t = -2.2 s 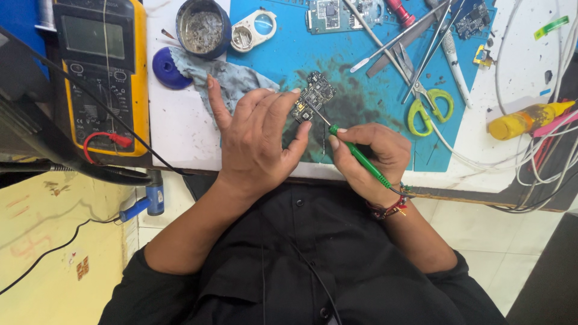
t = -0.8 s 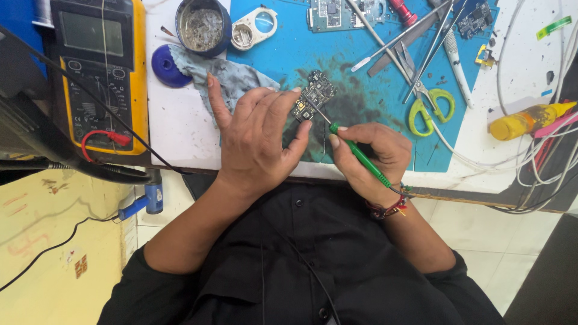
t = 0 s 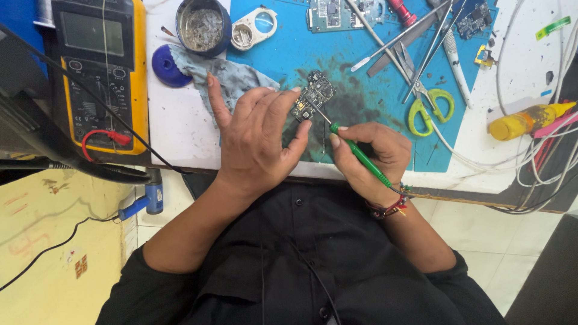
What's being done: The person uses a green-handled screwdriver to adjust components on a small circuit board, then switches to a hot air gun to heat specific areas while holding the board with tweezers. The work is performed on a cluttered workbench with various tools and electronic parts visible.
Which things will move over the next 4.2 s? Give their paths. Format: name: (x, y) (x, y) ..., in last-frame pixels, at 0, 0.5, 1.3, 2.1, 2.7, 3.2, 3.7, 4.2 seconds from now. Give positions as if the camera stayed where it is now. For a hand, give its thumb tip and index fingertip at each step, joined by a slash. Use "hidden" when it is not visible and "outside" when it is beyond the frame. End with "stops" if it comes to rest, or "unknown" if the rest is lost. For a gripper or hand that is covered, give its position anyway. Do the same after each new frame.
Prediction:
left hand: (308, 123)/(295, 89) (307, 123)/(294, 89) (307, 123)/(295, 89) (304, 122)/(296, 87) (288, 113)/(295, 81) (299, 116)/(295, 79) stops

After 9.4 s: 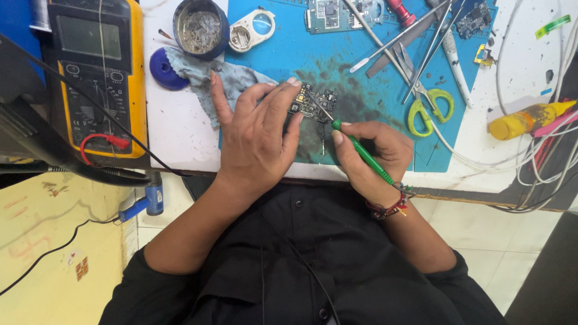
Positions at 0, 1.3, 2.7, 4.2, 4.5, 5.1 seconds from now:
green-handled soldering iron: (351, 140) (372, 145) (362, 142) (358, 147) stops
left hand: (299, 116)/(294, 82) (298, 124)/(298, 83) (309, 125)/(298, 83) stops
right hand: (339, 134)/(345, 128) (366, 149)/(362, 137) (352, 139)/(361, 132) (346, 138)/(353, 136) stops

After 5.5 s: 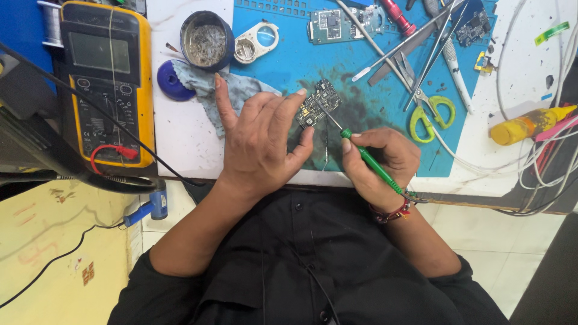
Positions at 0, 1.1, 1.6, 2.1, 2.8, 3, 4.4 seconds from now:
green-handled soldering iron: (360, 149) (358, 151) (375, 141) (378, 142) (401, 147) (396, 159) (380, 147)
left hand: (311, 128)/(299, 89) (311, 129)/(299, 90) (303, 96)/(295, 65) (288, 9)/outside (318, 141)/(319, 91) (322, 133)/(319, 81) (318, 33)/(303, 9)
right hand: (347, 141)/(355, 139) (346, 141)/(353, 139) (366, 134)/(375, 130) (368, 133)/(378, 130) (392, 138)/(400, 135) (386, 151)/(393, 148) (369, 139)/(376, 131)

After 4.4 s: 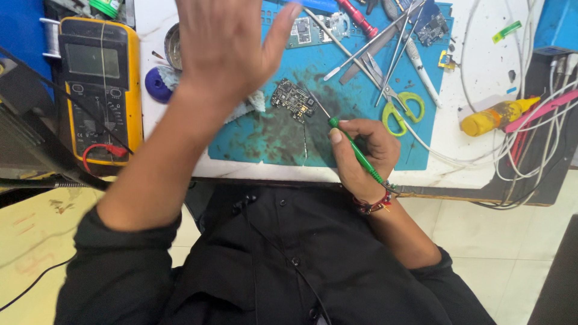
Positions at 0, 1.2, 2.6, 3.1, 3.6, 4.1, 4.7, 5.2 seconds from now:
green-handled soldering iron: (348, 139) (337, 150) stops
left hand: (277, 34)/(262, 13) (279, 113)/(280, 88) stops
right hand: (337, 131)/(343, 124) (323, 141)/(331, 140) stops

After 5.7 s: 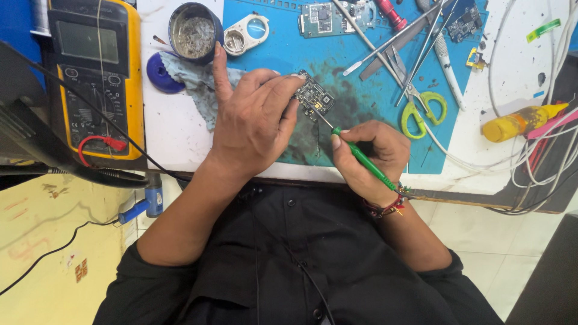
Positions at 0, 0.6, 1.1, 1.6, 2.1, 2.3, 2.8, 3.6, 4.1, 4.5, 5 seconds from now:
green-handled soldering iron: (351, 146) (378, 133) (362, 136) (353, 144) (351, 143) (349, 145) (350, 145) (351, 142) (351, 140) (351, 140) (356, 137)
left hand: (296, 103)/(300, 78) (320, 126)/(313, 75) (311, 126)/(289, 88) (305, 123)/(295, 89) stops
right hand: (339, 138)/(346, 137) (378, 128)/(384, 122) (352, 129)/(360, 122) (341, 134)/(349, 132) (340, 134)/(347, 132) (339, 136)/(346, 132) (339, 136)/(346, 134) (340, 132)/(348, 129) (341, 132)/(347, 129) (340, 131)/(347, 129) (346, 129)/(354, 125)

